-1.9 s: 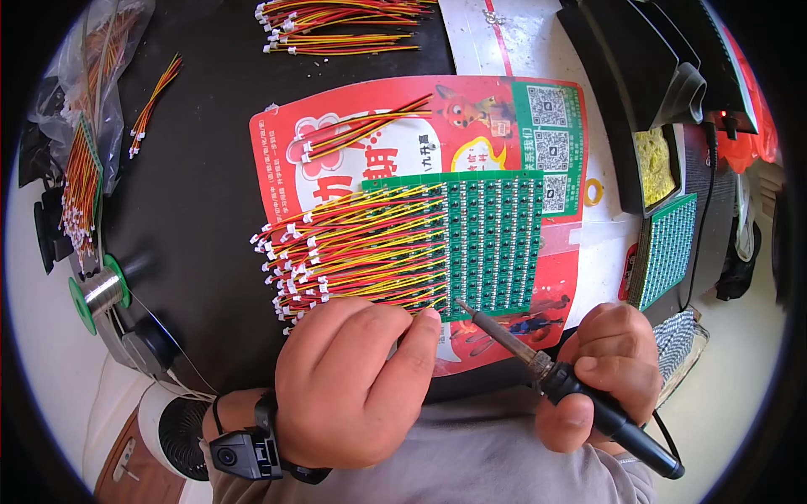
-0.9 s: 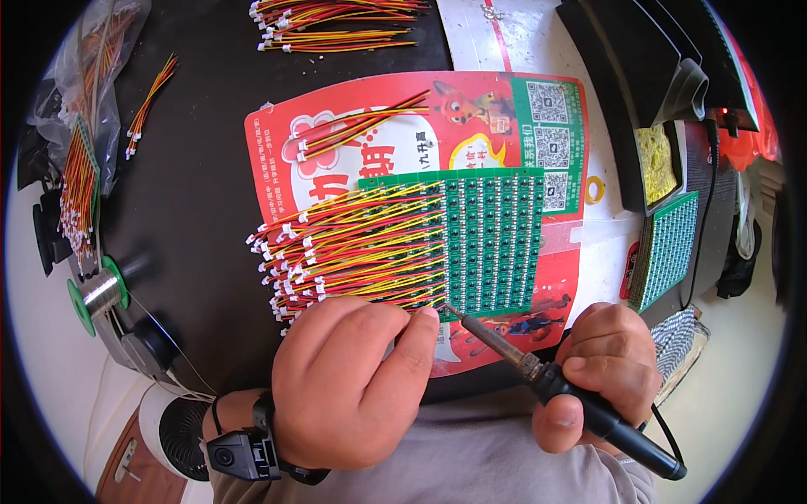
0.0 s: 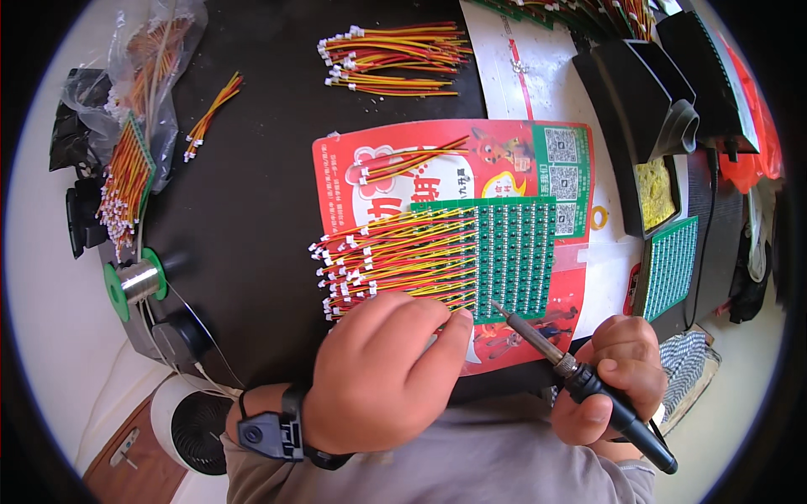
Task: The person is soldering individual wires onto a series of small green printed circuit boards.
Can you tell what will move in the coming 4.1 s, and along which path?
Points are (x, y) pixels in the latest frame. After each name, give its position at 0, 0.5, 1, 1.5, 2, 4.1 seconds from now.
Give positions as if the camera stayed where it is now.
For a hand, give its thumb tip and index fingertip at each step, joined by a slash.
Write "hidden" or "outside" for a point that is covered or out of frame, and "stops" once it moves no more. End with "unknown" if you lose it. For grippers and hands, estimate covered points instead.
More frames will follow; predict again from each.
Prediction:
black soldering iron: (583, 382) (581, 378) (583, 373) (592, 375) (576, 372) (560, 381)
red and yellow wire with white connector: hidden (403, 162) (413, 196) (433, 280) (451, 364) (439, 323)
left hand: (442, 330)/(458, 317) (351, 183)/(345, 171) (363, 191)/(365, 179) (344, 323)/(346, 320) (438, 348)/(448, 333) (429, 337)/(452, 327)
right hand: (561, 409)/(601, 368) (557, 398)/(598, 361) (565, 384)/(600, 357) (572, 385)/(608, 357) (550, 386)/(590, 359) (537, 389)/(580, 369)

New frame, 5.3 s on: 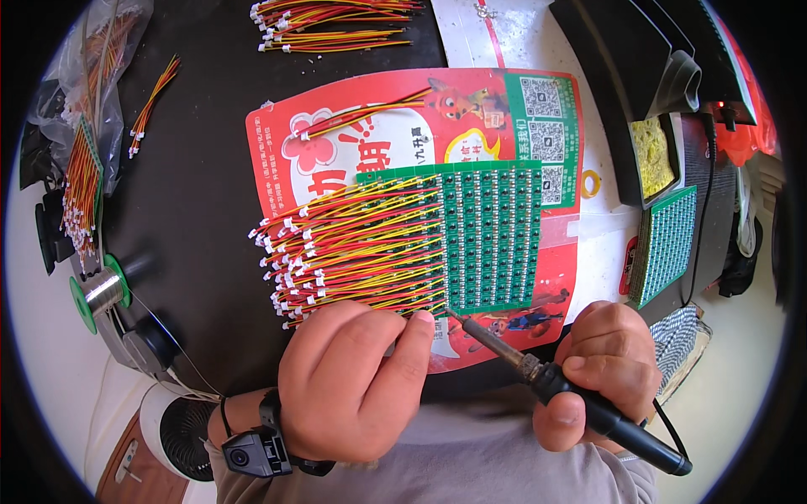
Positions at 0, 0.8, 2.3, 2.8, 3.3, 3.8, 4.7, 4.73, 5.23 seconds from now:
black soldering iron: (551, 382) (565, 393) (591, 382) (667, 349) (737, 207) (687, 360) (645, 339) (648, 339) (636, 337)
green circuit board panel with attached wires: (444, 239) (444, 239) (444, 239) (433, 240) (438, 282) stops
red and yellow wire with white connector: (364, 113) (364, 113) (338, 112) (443, 253) (402, 265) (427, 242) (408, 255) (409, 256) (431, 232)
left hand: (404, 346)/(419, 315) (402, 343)/(416, 318) (277, 158)/(286, 114) (404, 258)/(420, 233) (353, 270)/(375, 258) (403, 250)/(400, 244) (380, 243)/(398, 235) (377, 244)/(395, 235) (390, 246)/(401, 224)
right hand: (527, 391)/(574, 369) (536, 413)/(582, 380) (559, 401)/(613, 365) (650, 420)/(687, 325) (698, 203)/(749, 189) (658, 453)/(716, 329) (626, 437)/(671, 311) (626, 438)/(674, 311) (612, 433)/(658, 308)

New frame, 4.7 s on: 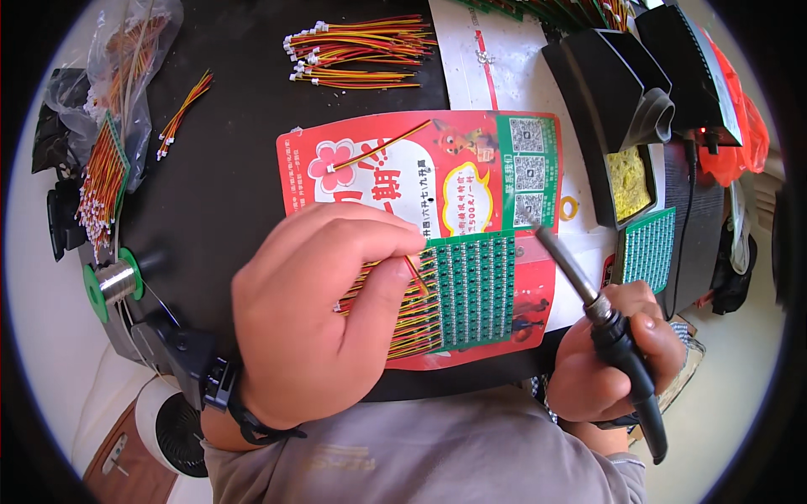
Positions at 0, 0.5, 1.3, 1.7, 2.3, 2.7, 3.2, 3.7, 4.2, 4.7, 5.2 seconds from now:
black soldering iron: (613, 336) (604, 336) (596, 342) (589, 340) (556, 335) (553, 326) (551, 329) (551, 328) (558, 330) (549, 328) (554, 332)
red and yellow wire with white connector: (410, 265) (430, 245) (459, 265) (452, 271) (415, 263) stops
left hand: (385, 252)/(400, 245) (396, 254)/(406, 236) (413, 266)/(435, 254) (406, 278)/(438, 258) (394, 289)/(425, 262) stops
right hand: (597, 423)/(638, 313) (585, 419)/(625, 313) (608, 417)/(610, 323) (600, 390)/(608, 325) (509, 368)/(574, 323) (501, 367)/(567, 308) (500, 365)/(565, 310) (498, 364)/(566, 308) (509, 369)/(574, 315) (501, 363)/(565, 310) (506, 373)/(574, 315)

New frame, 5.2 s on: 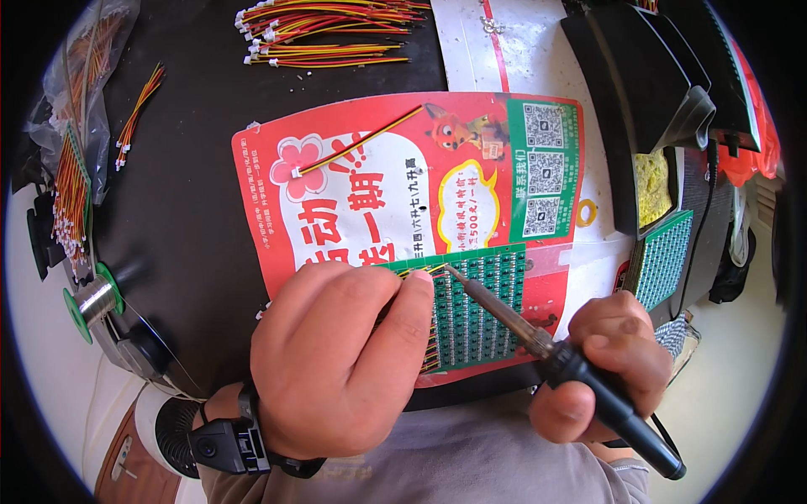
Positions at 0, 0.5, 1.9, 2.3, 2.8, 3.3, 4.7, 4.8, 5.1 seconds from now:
black soldering iron: (564, 363) (572, 362) (570, 367) (561, 360) (559, 363) (572, 369) (655, 391) (637, 369) (636, 359)
left hand: (382, 306)/(417, 280) (385, 305)/(417, 278) (396, 313)/(417, 286) (391, 307)/(419, 284) (388, 307)/(419, 285) (401, 310)/(414, 280) (278, 191)/(285, 161) (284, 177)/(291, 147) (292, 188)/(305, 153)
right hand: (508, 405)/(587, 345) (516, 411)/(595, 348) (518, 411)/(591, 352) (513, 395)/(584, 341) (507, 394)/(581, 342) (521, 415)/(595, 350) (652, 452)/(681, 366) (642, 426)/(668, 345) (644, 403)/(661, 330)

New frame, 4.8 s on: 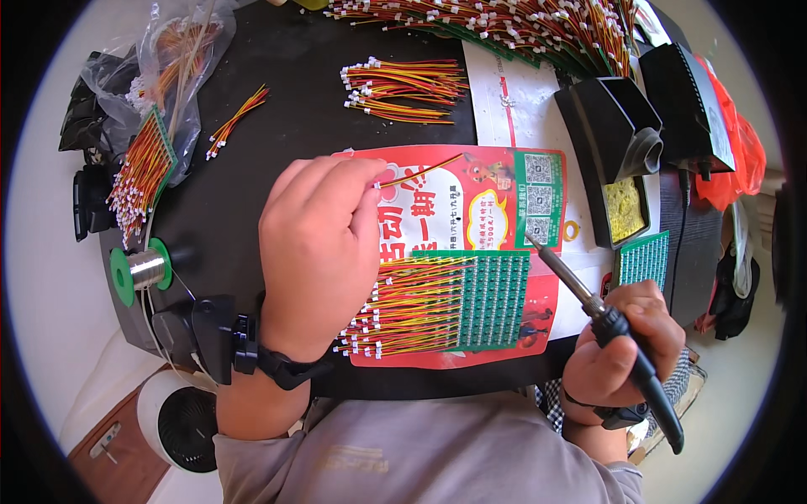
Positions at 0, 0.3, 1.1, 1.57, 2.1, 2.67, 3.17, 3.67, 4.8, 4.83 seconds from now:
black soldering iron: (612, 328) (610, 323) (576, 337) (570, 333) (561, 333) (553, 334) (552, 334) (561, 337) (551, 334) (551, 334)
red and yellow wire with white connector: (419, 173) (407, 177) (456, 290) (456, 314) (438, 282) (439, 281) (438, 282) (444, 284) (441, 289) (441, 289)
left hand: (359, 191)/(370, 169) (361, 201)/(376, 176) (433, 304)/(431, 290) (435, 304)/(458, 295) (434, 304)/(451, 272) (429, 300)/(453, 275) (431, 299)/(452, 275) (441, 304)/(451, 277) (423, 309)/(454, 285) (423, 309)/(455, 285)
right hand: (621, 366)/(637, 313) (620, 351)/(631, 305) (548, 364)/(594, 323) (539, 361)/(584, 320) (531, 353)/(579, 321) (521, 354)/(571, 320) (519, 355)/(570, 319) (531, 361)/(578, 324) (519, 354)/(571, 320) (519, 354)/(571, 321)

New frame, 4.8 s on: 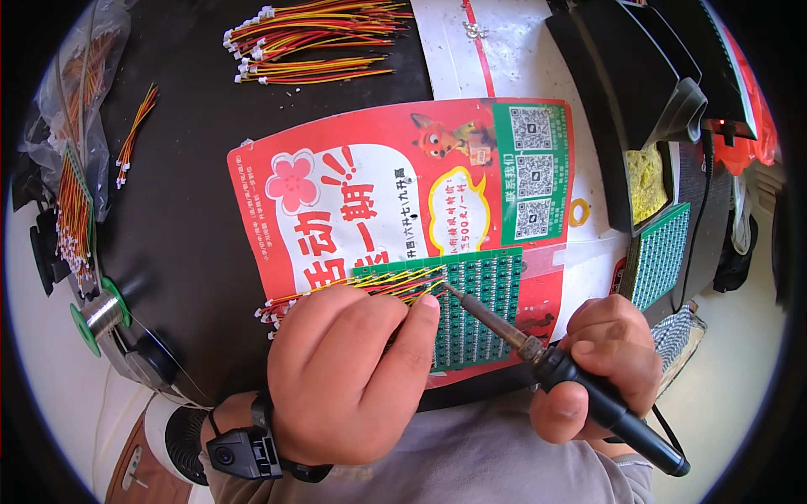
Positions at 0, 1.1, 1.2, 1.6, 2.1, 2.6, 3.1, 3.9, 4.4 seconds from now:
black soldering iron: (555, 368) (558, 369) (559, 370) (564, 377) (554, 371) (571, 381) (608, 359) (588, 329) (588, 326)
small bunch of red and yellow wires: (313, 72) (313, 72) (313, 72) (313, 72) (313, 72) (313, 72) (313, 72) (325, 62) (321, 54)
right hand: (513, 392)/(582, 351) (520, 393)/(583, 352) (517, 394)/(583, 352) (515, 404)/(583, 359) (513, 395)/(582, 354) (526, 431)/(598, 361) (529, 380)/(620, 384) (534, 333)/(598, 348) (537, 319)/(600, 336)

